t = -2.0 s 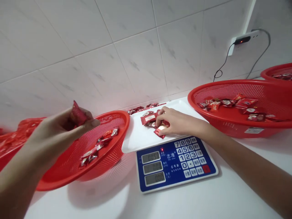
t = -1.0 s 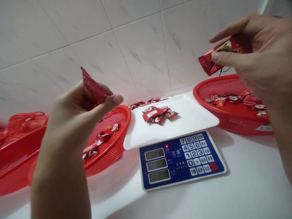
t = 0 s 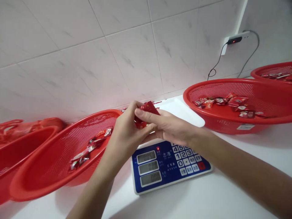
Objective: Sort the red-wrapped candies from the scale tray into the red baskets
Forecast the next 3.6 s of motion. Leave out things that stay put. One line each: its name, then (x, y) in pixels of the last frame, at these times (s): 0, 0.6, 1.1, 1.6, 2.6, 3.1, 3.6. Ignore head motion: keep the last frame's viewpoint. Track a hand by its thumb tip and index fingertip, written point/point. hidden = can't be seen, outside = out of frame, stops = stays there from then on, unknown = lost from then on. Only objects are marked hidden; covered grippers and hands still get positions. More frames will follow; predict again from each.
dark red candy packet: (148, 112) (143, 103) (143, 125) (145, 132) (132, 114) (147, 114) (221, 62)
orange-red candy packet: hidden (160, 116) (225, 58) (213, 64) (149, 135) stops
left hand: (158, 122)/(149, 116) (140, 108)/(145, 107) (137, 119)/(136, 116) (128, 109)/(126, 111) (139, 118)/(136, 116) (154, 121)/(148, 114) (145, 115)/(144, 110)
right hand: (127, 116)/(122, 118) (145, 110)/(142, 107) (218, 46)/(217, 38) (205, 52)/(202, 48) (152, 105)/(150, 100) (140, 123)/(135, 115) (214, 68)/(207, 59)

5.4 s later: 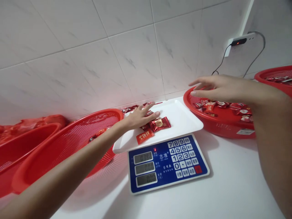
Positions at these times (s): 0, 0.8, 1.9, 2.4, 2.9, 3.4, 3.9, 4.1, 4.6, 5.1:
red and gold candy packet: (161, 124) (153, 109) (138, 110) (150, 109) (140, 105) (125, 108) (147, 113) (147, 111) (149, 125) (140, 123)
orange-red candy packet: (145, 136) (145, 136) (153, 119) (159, 111) (154, 107) (146, 125) hidden hidden hidden hidden
bunch of red-wrapped candies: (148, 122) (147, 122) (137, 123) (146, 123) (139, 121) (129, 123) (141, 126) (143, 125) (143, 139) (145, 136)
left hand: (162, 116)/(157, 105) (157, 112)/(154, 109) (149, 111)/(146, 109) (156, 109)/(155, 112) (148, 106)/(144, 109) (139, 112)/(136, 110) (156, 118)/(152, 116) (157, 118)/(152, 115) (158, 131)/(155, 126) (160, 127)/(155, 119)
right hand: (190, 93)/(188, 88) (188, 96)/(187, 91) (155, 120)/(159, 121) (164, 106)/(161, 106) (158, 107)/(156, 105) (153, 125)/(145, 122) (155, 136)/(158, 143) (168, 128)/(156, 128) (162, 139)/(163, 146) (155, 144)/(163, 145)

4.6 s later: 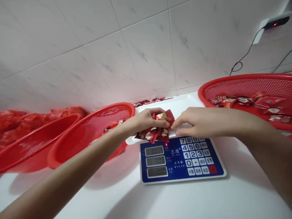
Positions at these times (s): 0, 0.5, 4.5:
red and gold candy packet: (164, 117) (161, 111) hidden
left hand: (170, 125)/(167, 120) (173, 121)/(167, 112) unknown
right hand: (175, 133)/(174, 141) (167, 138)/(174, 139) unknown

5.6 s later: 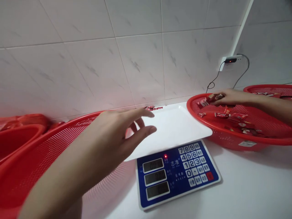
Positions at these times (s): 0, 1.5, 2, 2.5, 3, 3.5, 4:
red candy with white label: hidden (164, 108) (163, 111) (161, 117) (162, 127) stops
dark red candy with white label: hidden (177, 102) (177, 102) (175, 106) (177, 105) (159, 112) (154, 111)
red candy with gold ends: hidden hidden hidden hidden (166, 109) (168, 105) (173, 103)
maroon candy with round emblem: hidden (185, 119) (184, 119) (183, 121) (188, 119) (189, 118) (190, 112)
left hand: (157, 125)/(154, 118) (153, 111)/(156, 112) (166, 122)/(162, 111) (159, 118)/(160, 121) (162, 113)/(159, 111) (161, 114)/(159, 115) (154, 112)/(151, 114)

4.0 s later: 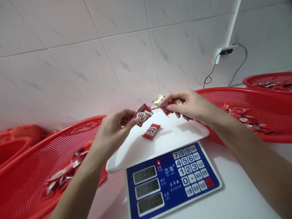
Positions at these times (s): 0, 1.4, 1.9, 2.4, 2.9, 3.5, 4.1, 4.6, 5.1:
dark red candy with white label: (143, 115) hidden hidden hidden hidden hidden (153, 129) stops
red candy with gold ends: (163, 104) (154, 122) (154, 123) (157, 126) (153, 120) (153, 120) (179, 125) hidden hidden
maroon candy with round emblem: (182, 113) (179, 124) hidden hidden hidden hidden (169, 97) (165, 120) (159, 117)
left hand: (142, 116)/(141, 118) (143, 120)/(146, 129) (144, 122)/(146, 130) (146, 125)/(147, 131) (151, 119)/(151, 126) (150, 119)/(147, 129) (149, 113)/(150, 110) (148, 131)/(152, 131) (156, 122)/(152, 129)
right hand: (166, 109)/(160, 109) (152, 122)/(148, 119) (159, 119)/(153, 119) (158, 119)/(157, 121) (155, 119)/(159, 121) (157, 116)/(162, 121) (160, 100)/(160, 99) (159, 114)/(166, 121) (148, 123)/(153, 121)

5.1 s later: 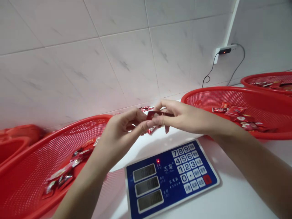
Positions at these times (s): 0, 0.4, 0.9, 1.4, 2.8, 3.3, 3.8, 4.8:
maroon candy with round emblem: (157, 116) (153, 120) (150, 113) (153, 119) (149, 125) (155, 130) stops
left hand: (155, 121)/(151, 127) (152, 122)/(148, 129) (139, 112)/(143, 113) (149, 114)/(149, 126) (141, 121)/(139, 134) (148, 126)/(143, 139) (143, 122)/(130, 135) (145, 119)/(142, 132)
right hand: (147, 121)/(152, 120) (154, 122)/(152, 122) (150, 107)/(146, 115) (153, 119)/(151, 115) unknown

